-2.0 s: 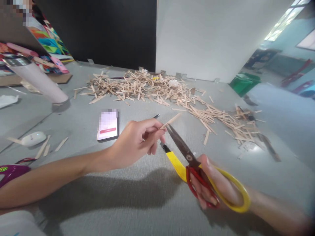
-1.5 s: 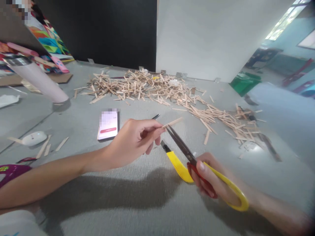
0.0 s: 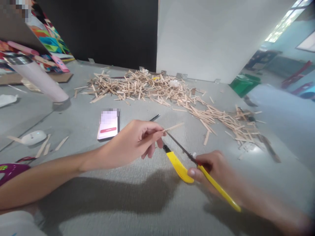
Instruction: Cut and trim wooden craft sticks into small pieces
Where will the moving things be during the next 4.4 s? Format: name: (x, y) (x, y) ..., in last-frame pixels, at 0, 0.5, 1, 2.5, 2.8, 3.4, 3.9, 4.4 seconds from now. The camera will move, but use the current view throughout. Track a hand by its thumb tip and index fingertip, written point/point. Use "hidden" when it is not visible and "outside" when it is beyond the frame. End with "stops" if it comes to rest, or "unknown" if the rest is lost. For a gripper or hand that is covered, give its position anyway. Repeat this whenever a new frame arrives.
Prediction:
red and yellow scissors: (202, 170) (200, 161) hidden (203, 168) (202, 175) (205, 179) (207, 181) (206, 177)
wooden craft stick: (171, 128) (170, 130) (170, 129) (165, 114) (166, 117) (170, 122) (170, 124) (171, 125)
left hand: (164, 133)/(162, 146) (163, 133)/(158, 151) (162, 131)/(156, 149) (156, 119)/(159, 128) (166, 128)/(161, 129) (164, 132)/(167, 133) (165, 138)/(172, 128) (172, 139)/(171, 132)
right hand: (182, 174)/(207, 180) (186, 163)/(210, 172) unknown

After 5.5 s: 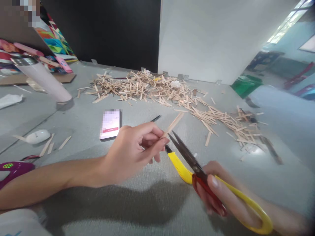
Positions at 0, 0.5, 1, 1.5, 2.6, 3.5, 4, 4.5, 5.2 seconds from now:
red and yellow scissors: (208, 182) (205, 181) (203, 179) (201, 178) (200, 176) (197, 176) (199, 178) (202, 174) (201, 171)
wooden craft stick: (172, 126) (170, 127) (170, 128) (167, 128) stops
left hand: (168, 140)/(164, 146) (167, 143)/(164, 147) (167, 143)/(164, 147) (170, 139)/(176, 136) (168, 140)/(172, 136) (167, 144)/(171, 138) (166, 143)/(169, 142) (165, 139)/(165, 143) (167, 139)/(168, 141)
right hand: (208, 176)/(200, 189) (197, 175)/(198, 191) (193, 173)/(201, 194) (187, 175)/(207, 199) (196, 168)/(202, 199) (184, 172)/(200, 197) (184, 169)/(206, 202) (192, 162)/(217, 207) (192, 164)/(206, 194)

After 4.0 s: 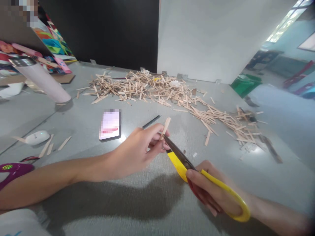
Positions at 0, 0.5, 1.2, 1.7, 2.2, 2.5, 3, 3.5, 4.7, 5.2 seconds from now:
red and yellow scissors: (199, 177) (202, 173) (200, 171) (200, 170) (199, 168) (199, 164) (196, 150) (197, 152) (198, 164) (199, 165)
wooden craft stick: (165, 129) (166, 129) (165, 129) (166, 129) (165, 133) (163, 126) (160, 115) (162, 119) (155, 113) (168, 122)
left hand: (166, 143)/(168, 142) (164, 139)/(165, 143) (166, 139)/(167, 141) (165, 140)/(167, 142) (162, 139)/(166, 145) (155, 139)/(166, 146) (158, 124)/(160, 126) (159, 122)/(165, 132) (160, 128)/(157, 123) (164, 127)/(163, 130)
right hand: (184, 169)/(205, 202) (192, 162)/(216, 206) (191, 163)/(206, 193) (188, 163)/(208, 194) (184, 165)/(208, 191) (190, 158)/(214, 181) (181, 151)/(200, 160) (183, 154)/(197, 158) (193, 156)/(199, 184) (190, 161)/(197, 182)

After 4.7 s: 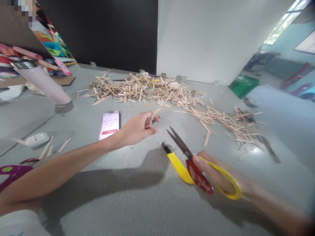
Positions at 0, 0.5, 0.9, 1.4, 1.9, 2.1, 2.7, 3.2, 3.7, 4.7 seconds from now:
red and yellow scissors: (197, 165) (198, 165) (203, 162) (206, 177) (201, 175) (200, 172) (198, 172) (201, 168) stops
wooden craft stick: (155, 114) (167, 123) (170, 119) (174, 125) (162, 128) (160, 127) (163, 140) (170, 131) (166, 132) (169, 133)
left hand: (160, 129)/(156, 124) (164, 127)/(163, 131) (165, 121)/(165, 124) (164, 128)/(161, 128) (162, 133)/(162, 134) (164, 129)/(160, 128) (162, 132)/(167, 136) (178, 134)/(176, 134) (168, 142)/(173, 142) (168, 140)/(168, 147)
right hand: (192, 156)/(199, 184) (189, 161)/(196, 182) (197, 159)/(198, 180) (206, 177)/(198, 193) (197, 175)/(199, 196) (194, 168)/(195, 187) (186, 171)/(203, 190) (187, 168)/(203, 186) (194, 163)/(210, 193) (191, 162)/(208, 190)

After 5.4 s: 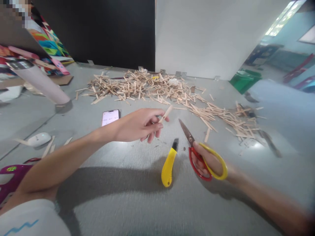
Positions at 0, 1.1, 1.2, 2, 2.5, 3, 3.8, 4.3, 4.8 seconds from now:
red and yellow scissors: (197, 148) (201, 169) (201, 169) (199, 170) (198, 166) (197, 167) (196, 167) (195, 167) (199, 163)
wooden craft stick: (164, 116) (162, 126) (162, 127) (163, 134) (166, 130) (164, 135) (163, 134) (163, 136) (167, 125)
left hand: (165, 126)/(167, 125) (167, 129)/(165, 132) (168, 129)/(164, 133) (168, 131)/(163, 137) (171, 125)/(169, 136) (171, 131)/(166, 142) (173, 131)/(166, 143) (171, 133)/(164, 144) (170, 137)/(172, 136)
right hand: (192, 141)/(197, 165) (195, 171)/(202, 187) (192, 172)/(202, 188) (184, 173)/(203, 182) (183, 166)/(203, 183) (184, 164)/(208, 190) (184, 165)/(204, 188) (181, 166)/(203, 186) (192, 156)/(205, 183)

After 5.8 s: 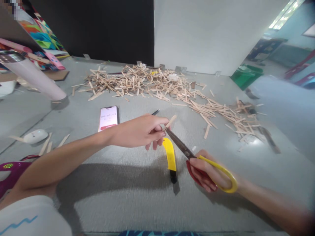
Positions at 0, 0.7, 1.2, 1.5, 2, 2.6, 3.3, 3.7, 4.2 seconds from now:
red and yellow scissors: (197, 162) (196, 161) (197, 162) (196, 161) (192, 160) (189, 160) (189, 158) stops
right hand: (185, 158)/(205, 182) (185, 156)/(206, 182) (191, 158)/(199, 182) (187, 158)/(199, 181) (180, 158)/(194, 177) (178, 157)/(192, 177) (182, 156)/(192, 174) (180, 154)/(190, 173) (179, 154)/(193, 175)

